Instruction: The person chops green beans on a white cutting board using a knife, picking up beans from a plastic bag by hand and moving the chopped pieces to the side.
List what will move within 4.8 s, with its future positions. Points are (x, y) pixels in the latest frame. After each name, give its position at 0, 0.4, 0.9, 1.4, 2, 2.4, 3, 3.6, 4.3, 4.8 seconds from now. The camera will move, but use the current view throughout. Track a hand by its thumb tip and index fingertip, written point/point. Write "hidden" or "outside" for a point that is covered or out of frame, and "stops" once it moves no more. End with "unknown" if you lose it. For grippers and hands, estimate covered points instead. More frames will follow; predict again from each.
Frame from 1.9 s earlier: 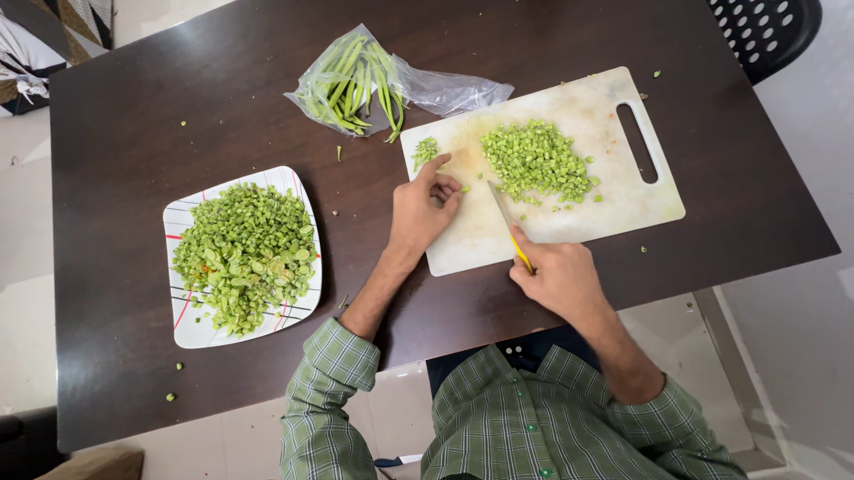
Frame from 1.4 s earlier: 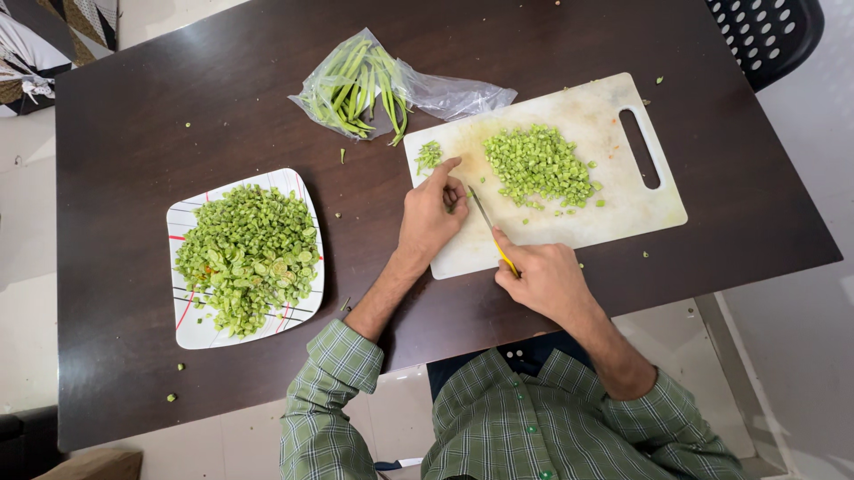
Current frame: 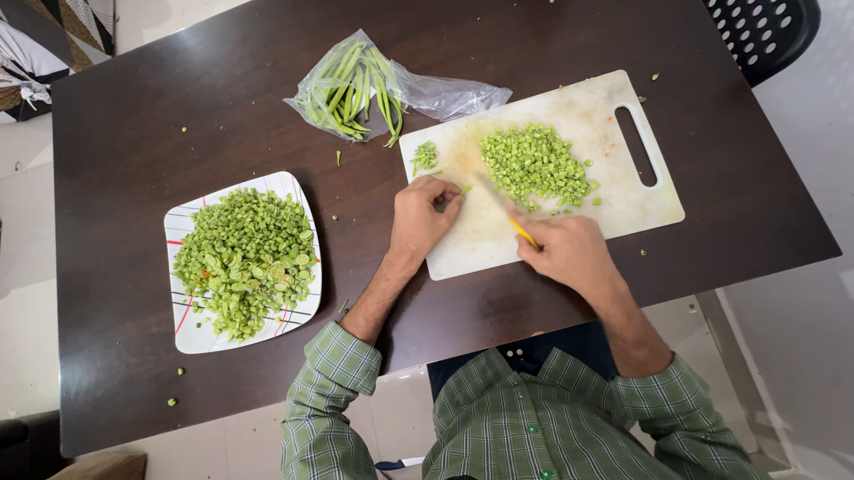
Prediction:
yellow-handled knife: (511, 216) (497, 225) (492, 228) (497, 237) (506, 241) (494, 233) (503, 238) (492, 237) (495, 235) (508, 234)
left hand: (460, 198)/(456, 188) (457, 199)/(454, 193) (458, 199)/(454, 194) (459, 203)/(457, 197) (456, 201)/(458, 192) (459, 202)/(458, 167) (459, 201)/(449, 154) (460, 194)/(449, 152) (458, 197)/(460, 169) (456, 194)/(453, 168)
right hand: (518, 238)/(510, 212) (507, 255)/(499, 223) (500, 259)/(491, 228) (506, 267)/(497, 235) (514, 273)/(506, 241) (503, 266)/(492, 235) (509, 270)/(500, 238) (498, 269)/(492, 238) (504, 263)/(496, 232) (516, 265)/(510, 233)

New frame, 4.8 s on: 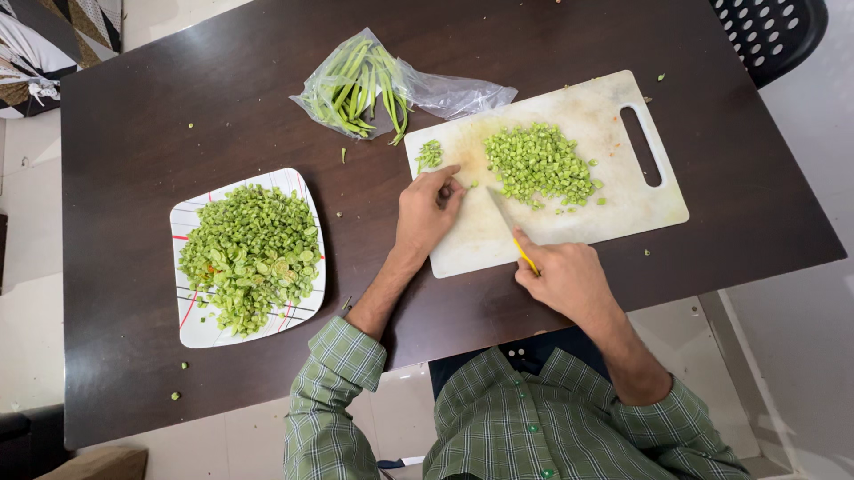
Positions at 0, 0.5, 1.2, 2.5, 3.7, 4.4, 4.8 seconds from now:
yellow-handled knife: (512, 233) (498, 228) (500, 227) (510, 229) (555, 189) (517, 219) (527, 186)
short green bean: (466, 188) (463, 192) (466, 195) (438, 176) hidden hidden hidden
left hand: (460, 193)/(458, 166) (460, 196)/(462, 164) (459, 199)/(458, 163) (443, 180)/(431, 138) (448, 183)/(453, 160) (442, 176)/(445, 157) (343, 105)/(340, 109)
right hand: (521, 264)/(514, 232) (505, 255)/(498, 224) (508, 257)/(500, 223) (519, 258)/(510, 227) (564, 217)/(558, 190) (533, 244)/(526, 222) (535, 214)/(535, 185)

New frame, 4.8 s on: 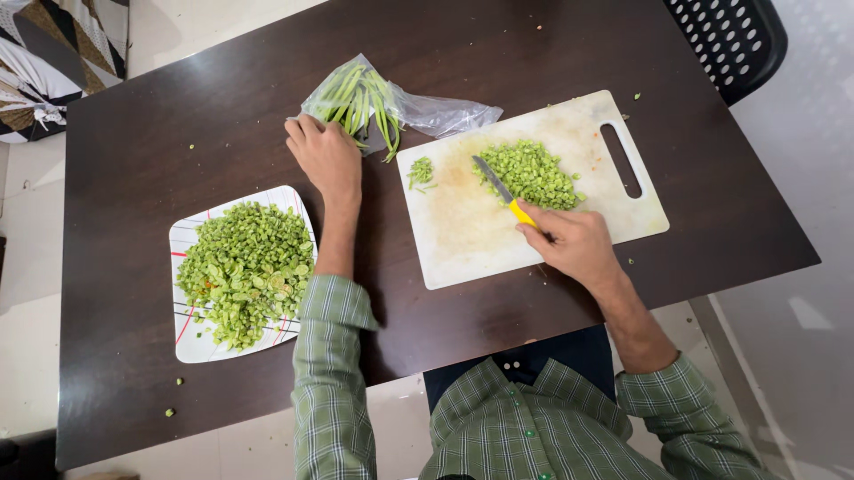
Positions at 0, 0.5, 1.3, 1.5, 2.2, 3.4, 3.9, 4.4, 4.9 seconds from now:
yellow-handled knife: (512, 203) (515, 201) (507, 213) (501, 217) (486, 250) (476, 240) (480, 251) stops
long green bean: hidden hidden (418, 222) (430, 208) (444, 220) (437, 244) (438, 223) stops
left hand: (337, 127)/(334, 131) (334, 123)/(330, 123) (416, 202)/(409, 189) (435, 215)/(433, 204) (450, 219)/(448, 214) (451, 218)/(449, 211) (447, 219)/(445, 213) (449, 217)/(447, 210) (447, 226)/(445, 219)
right hand: (521, 229)/(520, 201) (523, 226)/(525, 197) (520, 239)/(521, 208) (514, 246)/(515, 211) (495, 278)/(487, 246) (483, 272)/(474, 242) (490, 284)/(480, 252) stops

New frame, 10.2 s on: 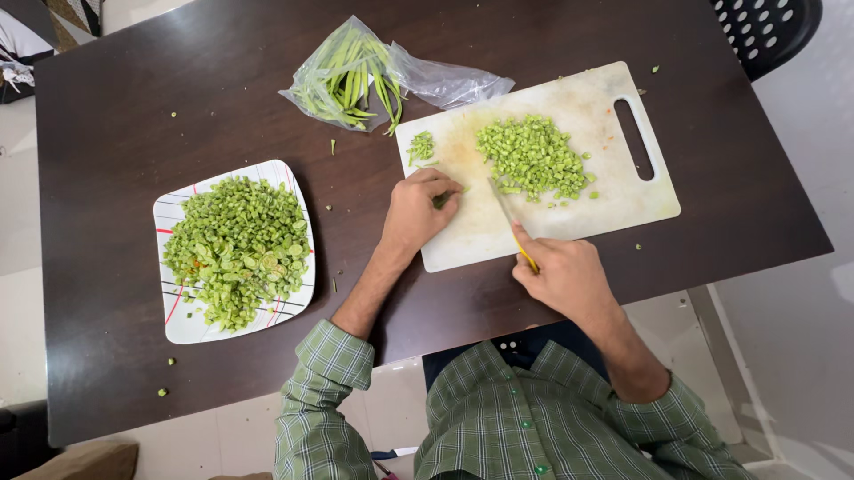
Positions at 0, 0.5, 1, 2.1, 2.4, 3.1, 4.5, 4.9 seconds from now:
yellow-handled knife: (514, 225) (484, 219) (502, 227) (502, 238) (507, 221) (504, 239) (496, 231) (487, 227)
right hand: (519, 261)/(512, 226) (491, 253)/(481, 219) (511, 263)/(502, 227) (510, 273)/(502, 240) (515, 255)/(507, 222) (512, 273)/(504, 238) (505, 265)/(495, 231) (492, 261)/(484, 226)

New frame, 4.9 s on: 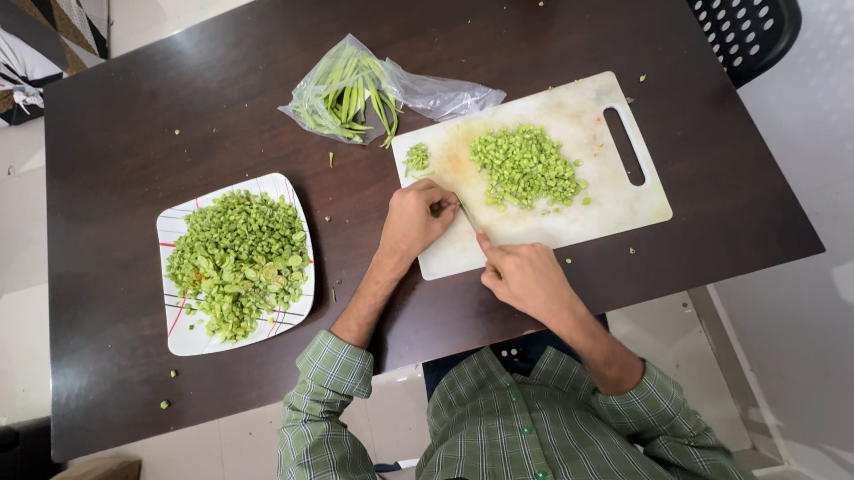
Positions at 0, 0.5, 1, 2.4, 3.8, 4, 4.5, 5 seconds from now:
yellow-handled knife: (480, 237) (500, 232) (478, 231) (476, 235) (475, 235) (477, 239) (487, 239) (471, 235)
right hand: (486, 270)/(477, 236) (508, 266)/(499, 231) (485, 259)/(474, 228) (485, 270)/(475, 234) (482, 265)/(471, 234) (483, 276)/(475, 238) (498, 273)/(486, 236) (480, 266)/(468, 232)

